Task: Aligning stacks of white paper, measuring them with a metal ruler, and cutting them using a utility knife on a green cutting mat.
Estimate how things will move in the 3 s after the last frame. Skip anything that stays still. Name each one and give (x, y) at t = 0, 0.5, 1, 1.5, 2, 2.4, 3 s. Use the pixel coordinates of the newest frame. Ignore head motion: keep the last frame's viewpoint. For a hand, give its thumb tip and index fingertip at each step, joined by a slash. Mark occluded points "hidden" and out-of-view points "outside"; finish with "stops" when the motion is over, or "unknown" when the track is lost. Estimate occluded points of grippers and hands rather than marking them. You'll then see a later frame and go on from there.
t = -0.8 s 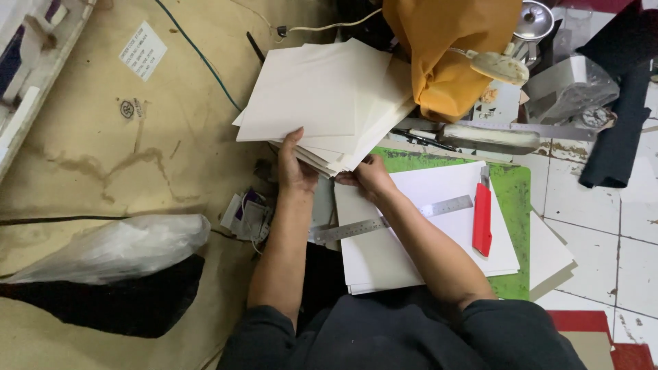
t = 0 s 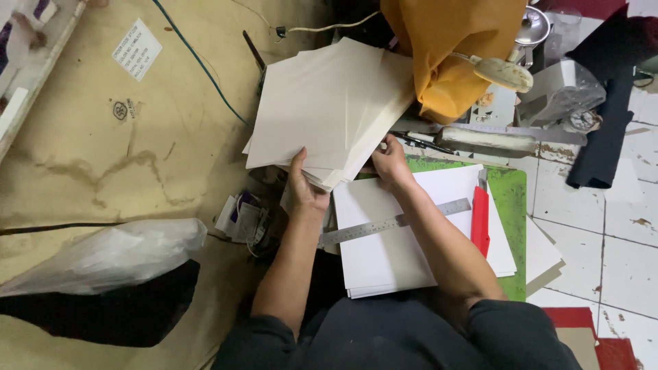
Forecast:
blue panel with dark edges and gray stripe: hidden (384, 155) (405, 199) (413, 203) (406, 199) (424, 230) (418, 230)
left hand: (302, 139)/(309, 146) (305, 143)/(315, 149) (311, 166)/(315, 164) (321, 151)/(318, 149) (319, 147)/(323, 145) (301, 142)/(303, 142) (321, 174)/(293, 168)
right hand: (365, 148)/(371, 141) (389, 196)/(392, 179) (424, 240)/(420, 228) (433, 239)/(428, 223) (430, 265)/(427, 238) (446, 280)/(444, 251) (443, 279)/(438, 253)

